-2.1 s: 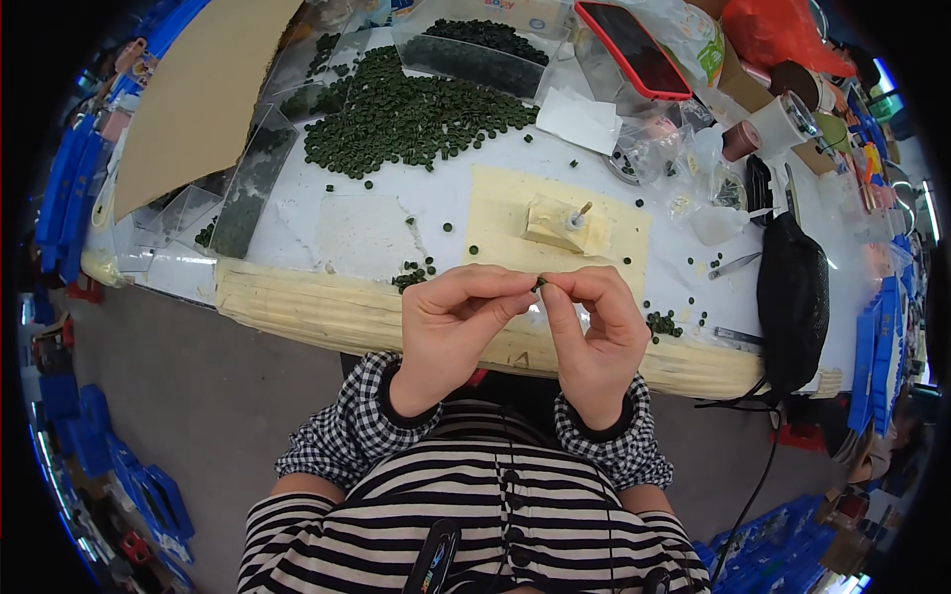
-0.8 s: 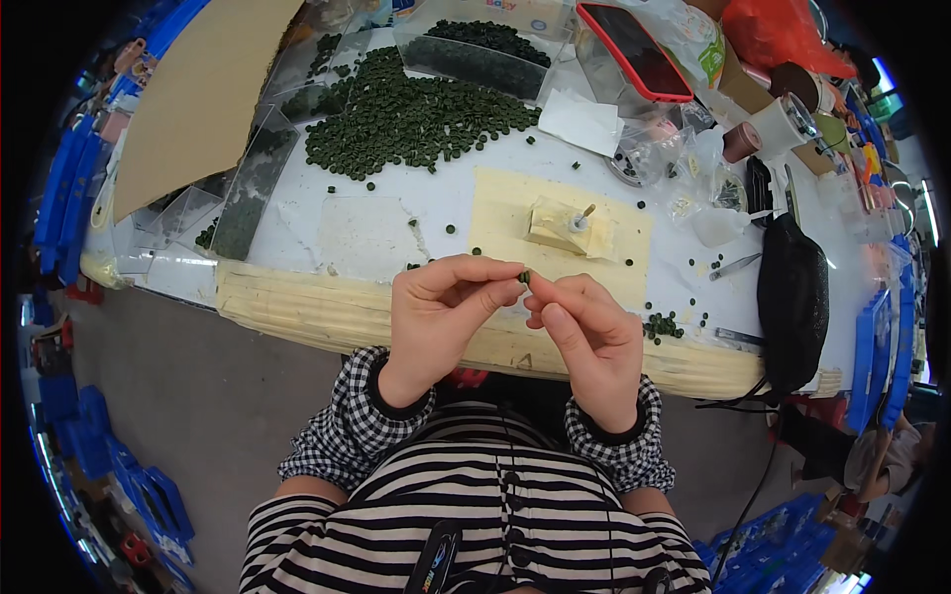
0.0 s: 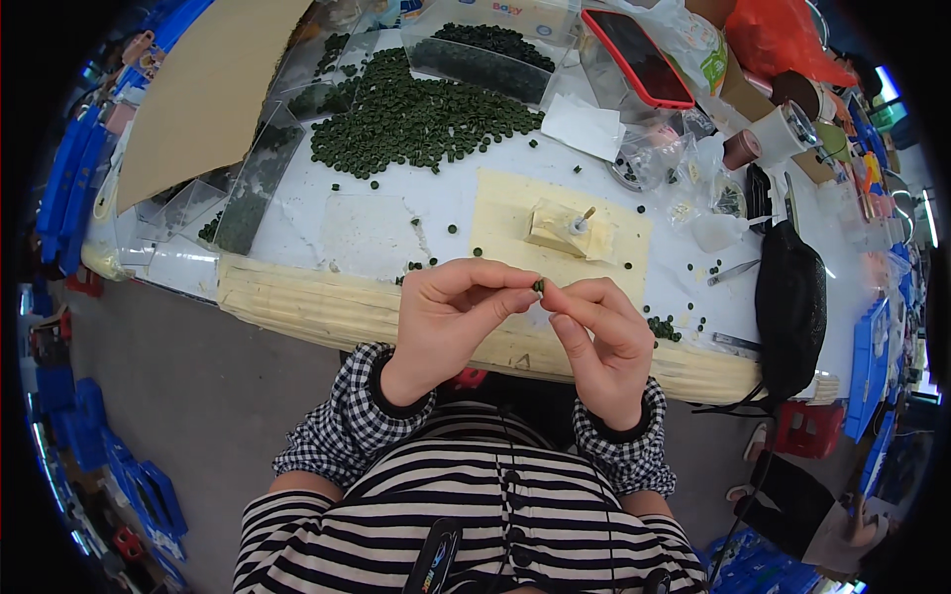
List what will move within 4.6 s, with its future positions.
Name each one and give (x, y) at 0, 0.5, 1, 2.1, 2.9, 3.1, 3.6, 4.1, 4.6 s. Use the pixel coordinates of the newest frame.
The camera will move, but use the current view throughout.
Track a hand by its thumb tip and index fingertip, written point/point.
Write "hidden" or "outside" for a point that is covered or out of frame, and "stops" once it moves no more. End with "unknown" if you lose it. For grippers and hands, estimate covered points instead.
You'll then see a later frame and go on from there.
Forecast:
small dark green bead: (538, 285) (534, 292) (531, 294) (529, 292) (530, 288) (530, 287) (534, 289) (542, 296) (523, 273)
left hand: (521, 298)/(530, 276) (516, 300)/(527, 285) (515, 303)/(526, 282) (513, 304)/(524, 284) (514, 301)/(524, 278) (514, 299)/(524, 276) (518, 304)/(526, 278) (524, 306)/(539, 284) (506, 284)/(515, 269)
right hand: (554, 319)/(546, 283) (544, 328)/(539, 293) (543, 326)/(536, 292) (542, 326)/(536, 291) (544, 323)/(537, 288) (546, 321)/(539, 286) (549, 320)/(542, 286) (551, 326)/(548, 293) (572, 310)/(573, 273)

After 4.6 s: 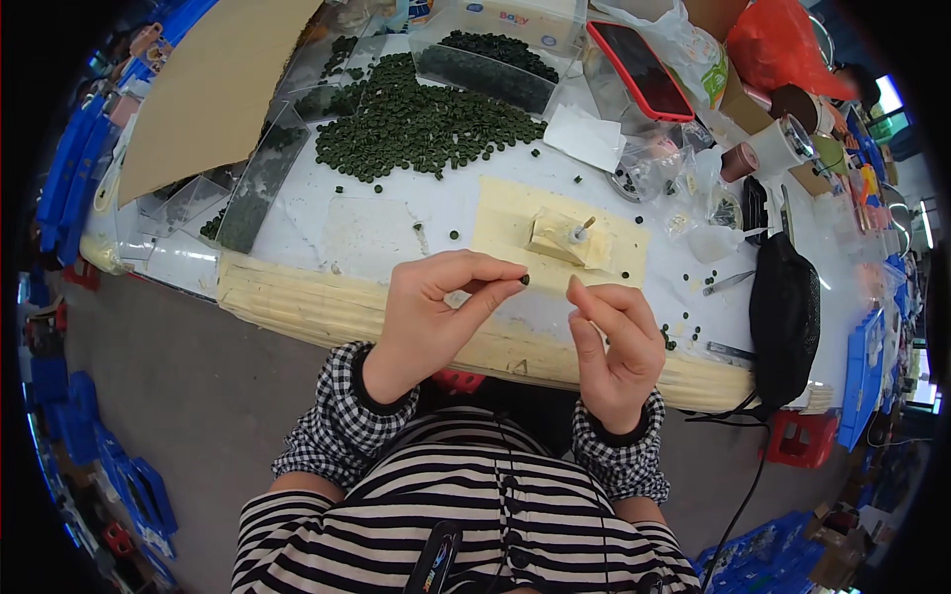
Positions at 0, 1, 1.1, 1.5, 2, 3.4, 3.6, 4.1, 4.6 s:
needle applicator with wooden handle: (588, 224) (588, 224) (588, 224) (588, 224) (626, 251) (584, 223) stops
small dark green bead: (525, 279) (458, 208) stops
small dark green bead: (453, 235) (453, 235) (417, 224) (461, 239) (525, 265) (527, 278) (516, 273) (521, 267) (534, 277)
left hand: (507, 290)/(516, 275) (401, 219)/(401, 208) (406, 228)/(408, 215) (454, 238)/(459, 229) (503, 258)/(531, 252) (508, 280)/(528, 264) (495, 271)/(515, 261) (499, 269)/(519, 257) (511, 278)/(528, 265)
right hand: (571, 317)/(573, 281) (616, 300)/(617, 273) (615, 299)/(616, 271) (621, 242)/(625, 227) (635, 250)/(644, 243) (594, 228)/(608, 211) (656, 263)/(669, 251) (650, 320)/(658, 316) (662, 326)/(668, 322)

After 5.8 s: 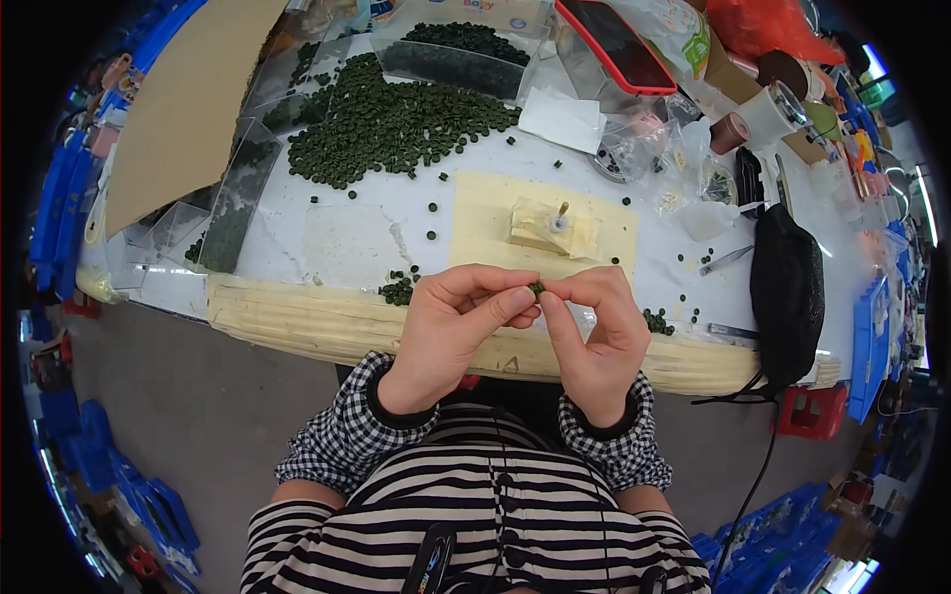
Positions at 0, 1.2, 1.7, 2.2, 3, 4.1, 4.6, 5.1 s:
right hand: (544, 298)/(551, 287) (538, 315)/(539, 286) (533, 319)/(535, 291) (532, 323)/(533, 297) (532, 327)/(535, 300) (531, 323)/(533, 296) (534, 321)/(535, 291) (536, 318)/(539, 294)

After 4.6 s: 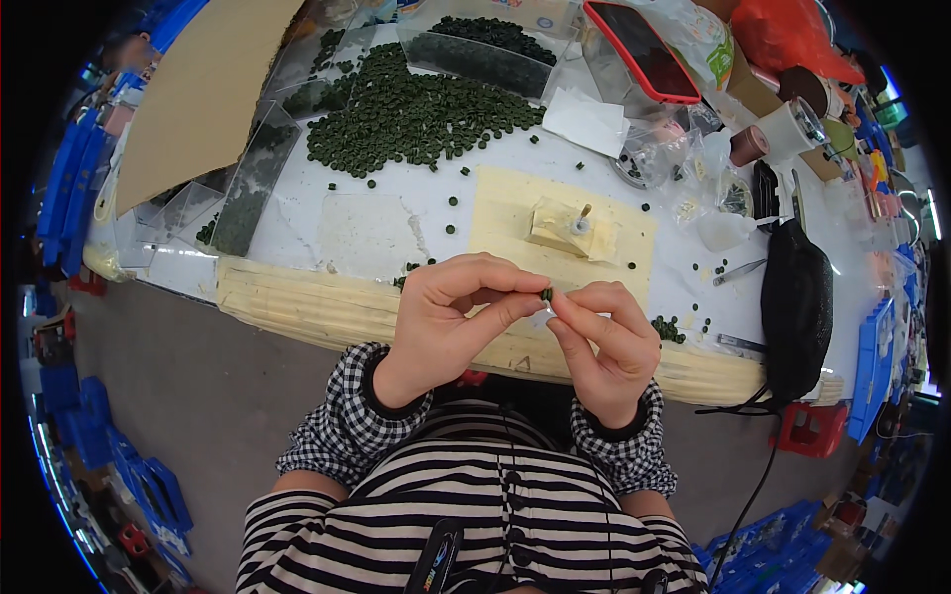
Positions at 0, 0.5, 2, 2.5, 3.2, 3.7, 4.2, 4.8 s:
needle applicator with wooden handle: (584, 212) (584, 212) (584, 212) (582, 208) (557, 281) (555, 283) (584, 212) (588, 213)
small dark green bead: (547, 294) (550, 296) (428, 203) stops
left hand: (529, 307)/(540, 284) (533, 311)/(542, 288) (450, 277)/(447, 269) (522, 310)/(527, 288) (507, 299)/(526, 272) (507, 301)/(526, 274) (499, 291)/(508, 268) (507, 295)/(519, 267)
right hand: (549, 321)/(553, 291) (552, 318)/(557, 295) (591, 274)/(595, 247) (591, 220)/(595, 206) (582, 266)/(578, 258) (569, 271)/(569, 265) (588, 214)/(604, 205) (709, 273)/(712, 268)

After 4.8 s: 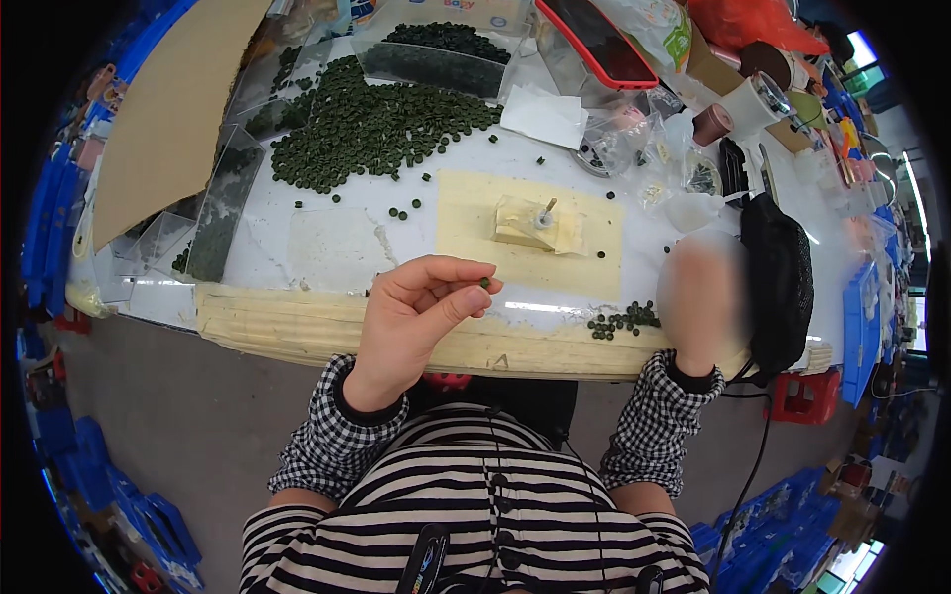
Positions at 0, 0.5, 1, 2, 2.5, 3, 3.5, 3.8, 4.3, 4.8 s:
small dark green bead: (484, 282) (490, 289) (507, 295) (502, 295) (506, 293) (507, 295) stops
left hand: (477, 296)/(486, 267) (481, 299)/(485, 276) (493, 308)/(499, 286) (486, 303)/(496, 285) (493, 307)/(500, 279) (493, 309)/(503, 283) stops
right hand: (682, 254)/(685, 250) (586, 290)/(597, 282) (519, 301)/(518, 282) (509, 321)/(507, 294) (515, 317)/(513, 291) (516, 319)/(513, 293) (516, 321)/(511, 293) (515, 324)/(509, 298) stops

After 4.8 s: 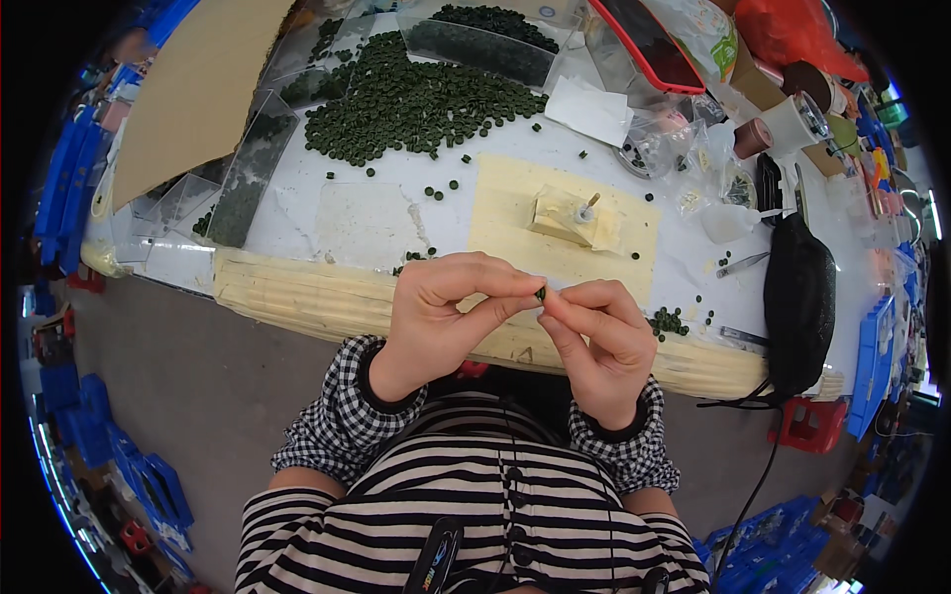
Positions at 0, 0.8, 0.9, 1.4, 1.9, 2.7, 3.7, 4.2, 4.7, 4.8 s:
needle applicator with wooden handle: (593, 200) (593, 200) (593, 200) (593, 200) (593, 200) (593, 200) (589, 196) (587, 252) (567, 261) (567, 262)
small dark green bead: (541, 293) (540, 287) (541, 288) (544, 287) (541, 289) (458, 207) stops
left hand: (525, 301)/(538, 281) (525, 300)/(535, 277) (524, 301)/(534, 279) (526, 296)/(536, 275) (524, 299)/(536, 280) (446, 219)/(450, 206) (499, 272)/(513, 257) (504, 267)/(532, 247) stops

